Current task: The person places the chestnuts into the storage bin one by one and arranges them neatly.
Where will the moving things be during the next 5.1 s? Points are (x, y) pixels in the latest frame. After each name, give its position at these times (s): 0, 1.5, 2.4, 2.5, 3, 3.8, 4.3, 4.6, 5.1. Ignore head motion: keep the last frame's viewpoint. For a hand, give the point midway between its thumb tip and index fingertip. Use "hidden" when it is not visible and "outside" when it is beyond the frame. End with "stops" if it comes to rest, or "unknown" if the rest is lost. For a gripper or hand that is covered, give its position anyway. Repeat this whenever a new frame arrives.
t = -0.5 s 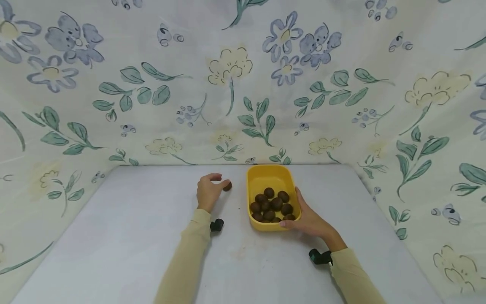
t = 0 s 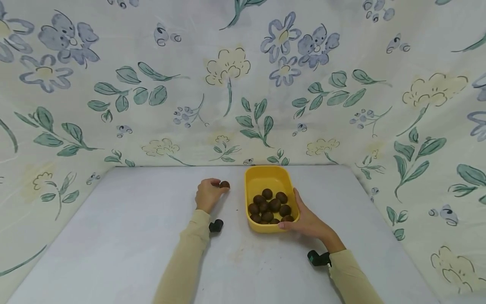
brown chestnut: (225, 185) (236, 178) (246, 179) (247, 180) (251, 184) (256, 190) stops
left hand: (212, 184) (224, 177) (233, 178) (235, 179) (240, 183) (245, 189) stops

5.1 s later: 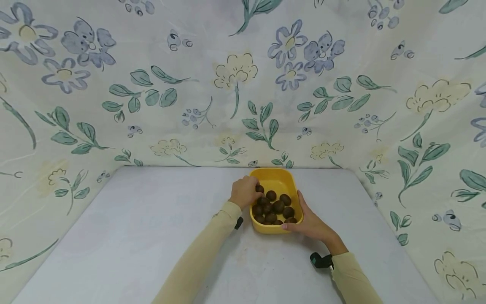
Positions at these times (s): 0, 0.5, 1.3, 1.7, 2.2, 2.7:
left hand: (249, 191) (248, 194) (249, 195) (250, 195) (251, 187) (236, 179)

